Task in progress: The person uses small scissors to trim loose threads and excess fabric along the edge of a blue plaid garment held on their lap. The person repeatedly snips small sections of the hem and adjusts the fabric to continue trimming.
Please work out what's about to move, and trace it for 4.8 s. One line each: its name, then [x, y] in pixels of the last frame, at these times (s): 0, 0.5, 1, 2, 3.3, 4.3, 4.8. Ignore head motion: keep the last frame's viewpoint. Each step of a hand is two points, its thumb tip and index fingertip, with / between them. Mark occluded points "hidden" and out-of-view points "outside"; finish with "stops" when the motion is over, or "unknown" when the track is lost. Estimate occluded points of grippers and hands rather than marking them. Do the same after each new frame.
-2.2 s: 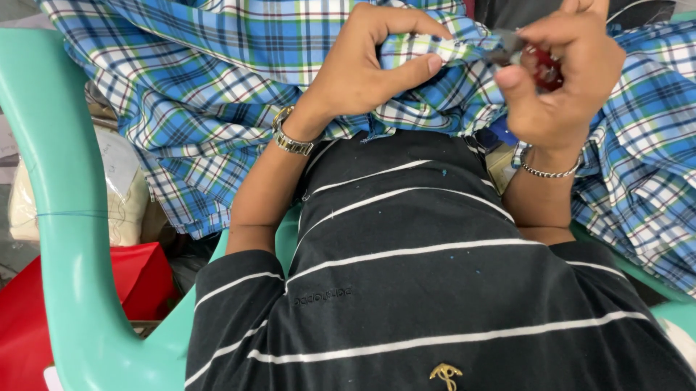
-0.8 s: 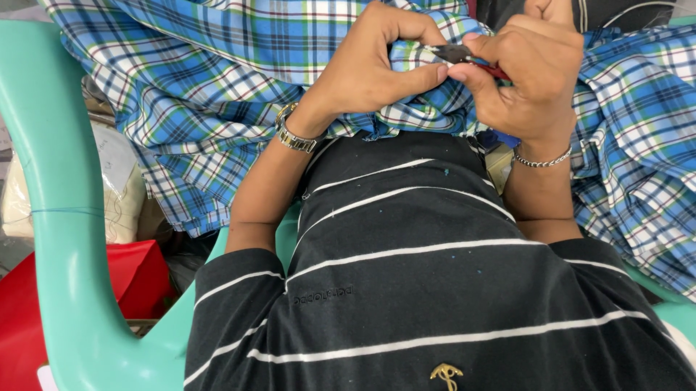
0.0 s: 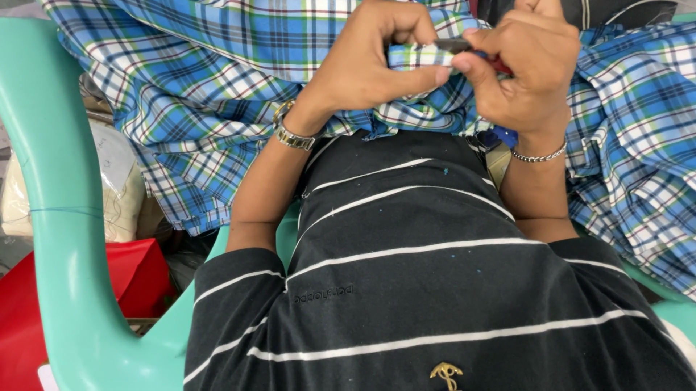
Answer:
red-handled thread snips: [478, 52] [484, 58] [486, 42] [465, 54] [465, 56] [506, 75] [496, 44]
left hand: [452, 67]/[418, 66] [447, 73]/[438, 62] [440, 56]/[443, 49] [446, 69]/[441, 70] [447, 71]/[443, 27] [448, 78]/[436, 54] [443, 58]/[436, 54]
right hand: [459, 65]/[474, 45] [446, 49]/[469, 58] [469, 72]/[475, 24] [446, 75]/[471, 45] [442, 78]/[469, 48] [510, 47]/[493, 61] [492, 82]/[486, 22]

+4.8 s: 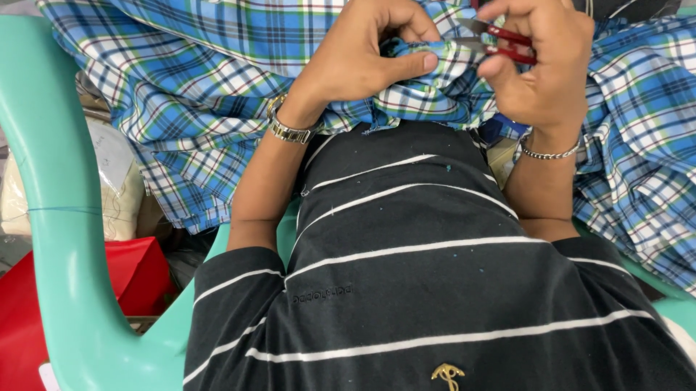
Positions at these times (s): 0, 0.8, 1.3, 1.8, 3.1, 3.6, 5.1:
red-handled thread snips: [496, 41] [463, 56] [460, 56] [466, 56] [450, 63] [449, 62] [493, 54]
left hand: [442, 55]/[435, 51] [440, 77]/[436, 67] [441, 76]/[436, 66] [443, 76]/[436, 63] [446, 79]/[425, 73] [443, 80]/[432, 23] [416, 65]/[410, 47]
right hand: [491, 79]/[486, 19] [446, 76]/[469, 46] [447, 73]/[468, 50] [449, 75]/[471, 48] [435, 82]/[458, 56] [431, 81]/[457, 61] [459, 45]/[482, 56]

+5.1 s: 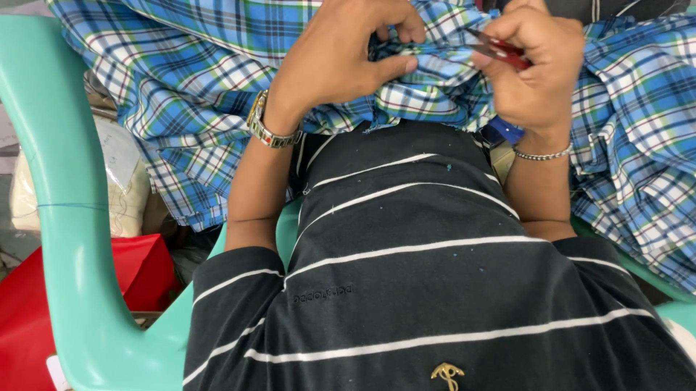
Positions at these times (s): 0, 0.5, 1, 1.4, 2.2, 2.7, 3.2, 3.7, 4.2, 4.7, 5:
red-handled thread snips: [498, 50] [574, 46] [518, 37] [651, 16] [546, 33] [489, 49] [487, 54] [486, 57] [484, 58] [481, 60] [478, 58]
left hand: [420, 61]/[414, 43] [429, 8]/[435, 16] [447, 48]/[435, 34] [447, 43]/[433, 24] [457, 50]/[437, 53] [451, 58]/[450, 58] [443, 74]/[447, 74] [446, 77]/[456, 73] [449, 77]/[449, 76] stops
right hand: [464, 42]/[487, 52] [543, 50]/[546, 39] [458, 84]/[484, 7] outside/[631, 40] [521, 19]/[518, 52] [475, 76]/[478, 38] [476, 77]/[479, 43] [470, 80]/[477, 52] [468, 79]/[477, 56] [459, 82]/[478, 56] [460, 70]/[476, 57]

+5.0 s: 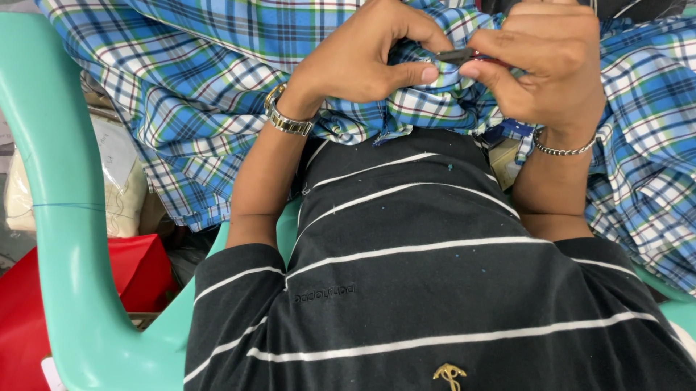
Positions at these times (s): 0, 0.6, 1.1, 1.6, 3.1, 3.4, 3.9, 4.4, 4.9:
red-handled thread snips: [476, 58] [490, 52] [509, 45] [584, 58] [502, 52] [497, 51] [499, 53] [500, 52] [516, 65]
left hand: [452, 73]/[447, 72] outside/[351, 24] [423, 60]/[416, 60] [477, 51]/[460, 38] [449, 59]/[476, 46] [451, 59]/[480, 47] [451, 60]/[480, 54] [461, 61]/[457, 74] [463, 65]/[469, 65]
right hand: [459, 69]/[474, 57] [450, 60]/[478, 55] [464, 49]/[492, 43] [521, 73]/[553, 60] [484, 74]/[486, 32] [483, 68]/[489, 37] [483, 75]/[487, 34] [480, 75]/[488, 38] [504, 78]/[505, 49]

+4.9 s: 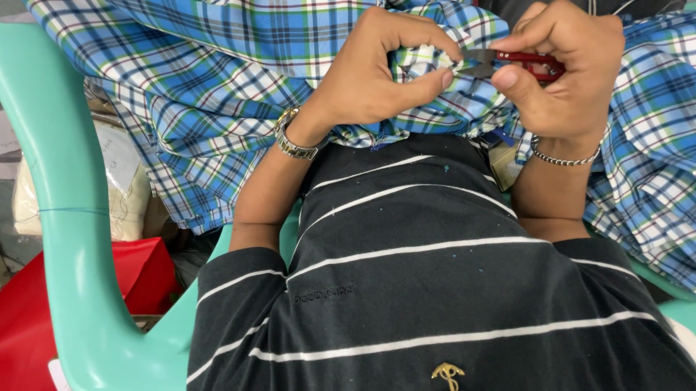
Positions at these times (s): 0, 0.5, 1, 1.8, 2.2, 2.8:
left hand: [457, 66]/[463, 66] [451, 77]/[455, 74] [457, 84]/[457, 77] [450, 88]/[451, 84] stops
right hand: [500, 78]/[501, 49] [510, 61]/[494, 40] [512, 91]/[503, 63] [507, 80]/[494, 68] [500, 86]/[493, 68] [493, 80]/[489, 66]

